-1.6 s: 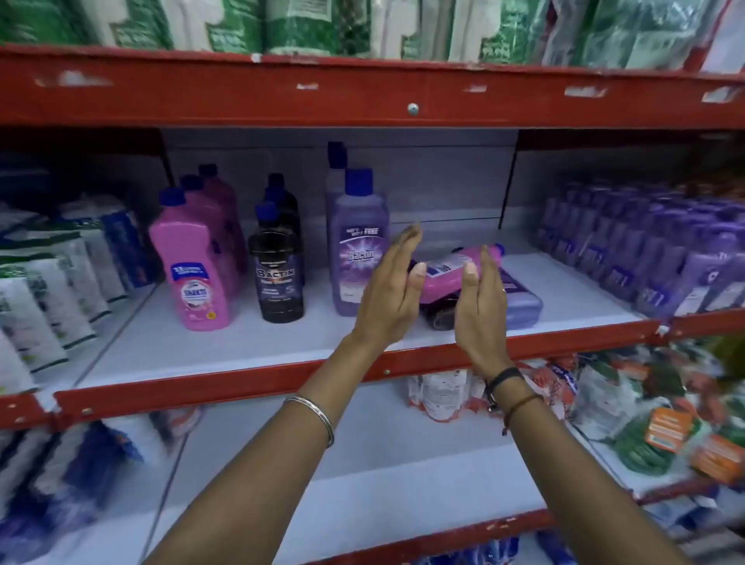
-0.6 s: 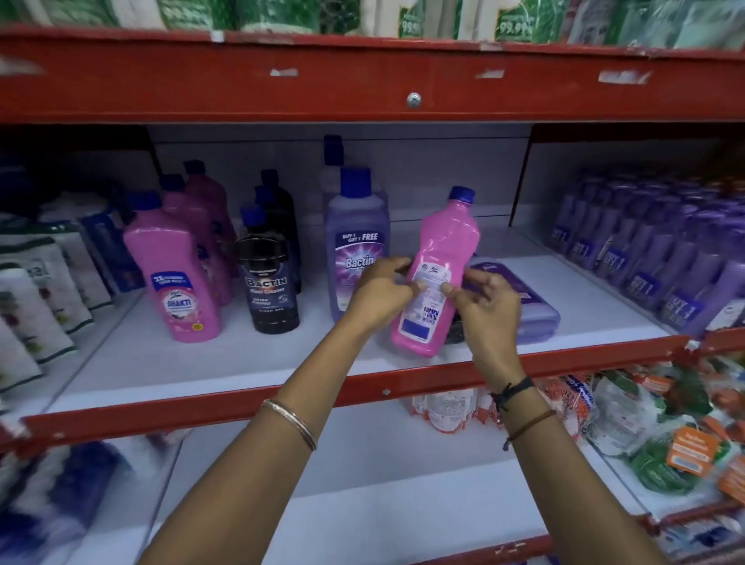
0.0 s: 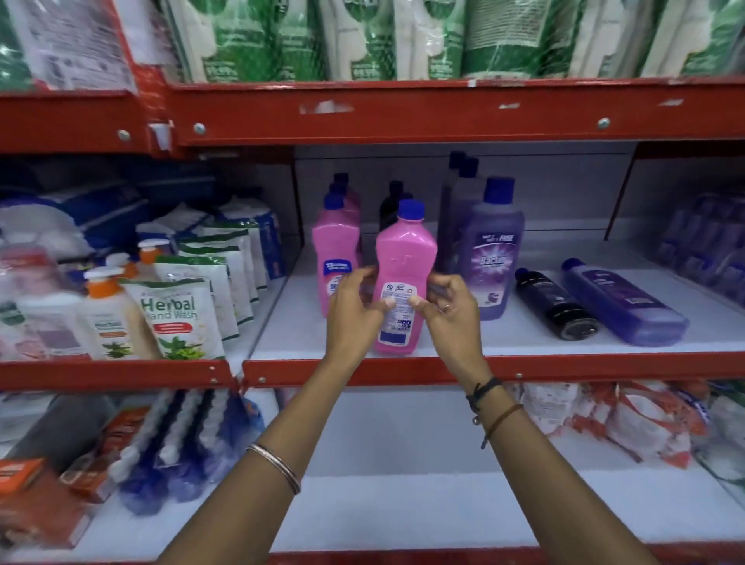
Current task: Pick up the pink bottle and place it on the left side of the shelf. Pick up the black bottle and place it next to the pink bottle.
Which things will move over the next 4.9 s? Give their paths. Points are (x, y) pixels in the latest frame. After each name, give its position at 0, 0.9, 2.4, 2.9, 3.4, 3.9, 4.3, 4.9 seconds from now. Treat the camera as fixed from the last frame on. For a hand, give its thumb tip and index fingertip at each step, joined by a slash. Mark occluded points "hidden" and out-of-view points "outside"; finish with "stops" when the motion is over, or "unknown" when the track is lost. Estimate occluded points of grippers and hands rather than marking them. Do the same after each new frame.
pink Shakti bottle with blue cap: (402, 280) (335, 286) stops
black Bactin floor cleaner bottle: (555, 304) (555, 304) (555, 304) (556, 301) (550, 284) (429, 286) (416, 291) (418, 290)
left hand: (395, 300)/(382, 271) (317, 299)/(317, 291) (523, 289)/(512, 273) (561, 306)/(536, 293) (544, 313)/(533, 277) (417, 321)/(405, 281) (395, 316)/(394, 293) (403, 314)/(391, 275)
right hand: (411, 297)/(423, 283) (353, 293)/(353, 287) (554, 286)/(549, 277) (577, 299)/(575, 310) (561, 298)/(563, 282) (437, 304)/(447, 280) (429, 304)/(442, 291) (436, 294)/(438, 284)

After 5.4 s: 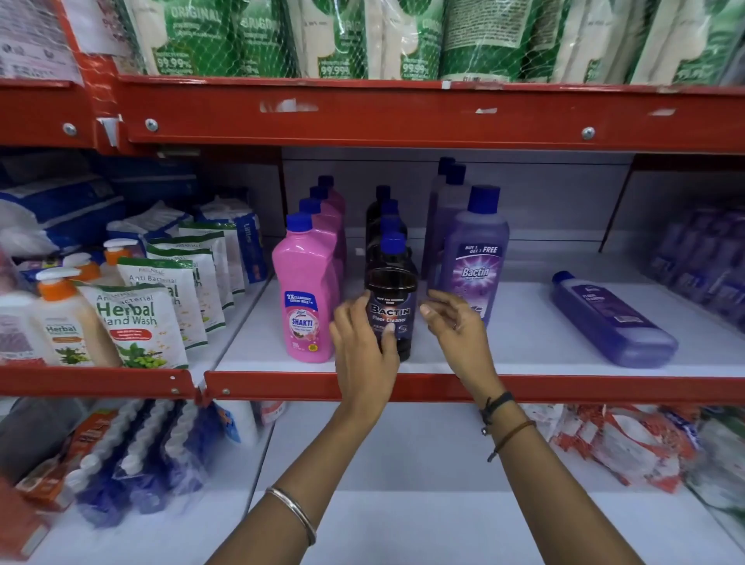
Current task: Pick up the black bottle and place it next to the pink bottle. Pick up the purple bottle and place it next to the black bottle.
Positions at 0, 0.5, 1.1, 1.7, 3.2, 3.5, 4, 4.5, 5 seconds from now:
purple Bactin floor cleaner bottle: (612, 319) (612, 319) (605, 318) (563, 282) (486, 287) (488, 286) (497, 296) stops
left hand: (386, 328)/(368, 294) (564, 302)/(555, 289) (616, 323)/(575, 310) (554, 306)/(525, 272) (484, 311)/(451, 288) (474, 307)/(460, 281) (486, 337)/(466, 295) (380, 305)/(365, 275) (363, 319)/(364, 283)
right hand: (423, 309)/(426, 292) (609, 283)/(602, 287) (613, 305)/(616, 325) (582, 302)/(590, 280) (511, 300)/(512, 291) (531, 310)/(514, 292) (549, 328)/(526, 308) (453, 324)/(436, 295) (430, 319)/(420, 292)

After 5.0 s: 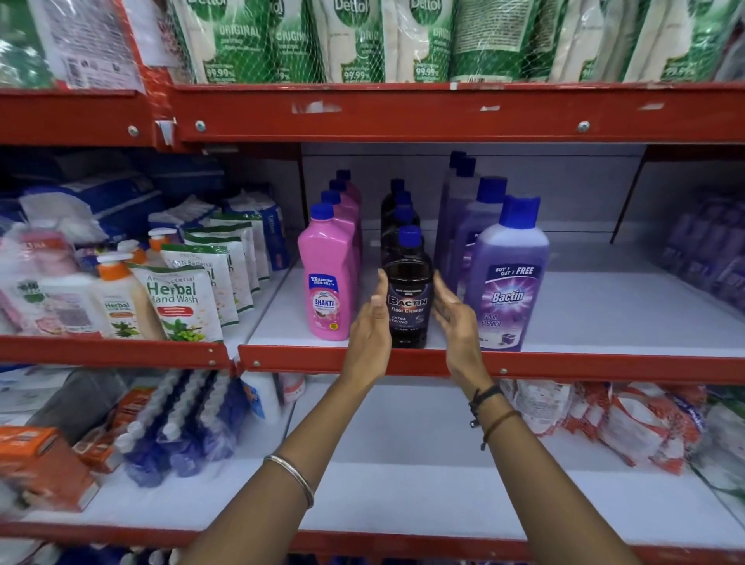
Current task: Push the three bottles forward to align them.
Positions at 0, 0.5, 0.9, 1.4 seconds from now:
left hand: (382, 293)/(383, 265) (334, 297)/(340, 268) (285, 269)/(300, 249) (290, 291)/(296, 263)
right hand: (443, 298)/(433, 275) (437, 314)/(437, 284) (343, 281)/(344, 263) (349, 287)/(334, 290)

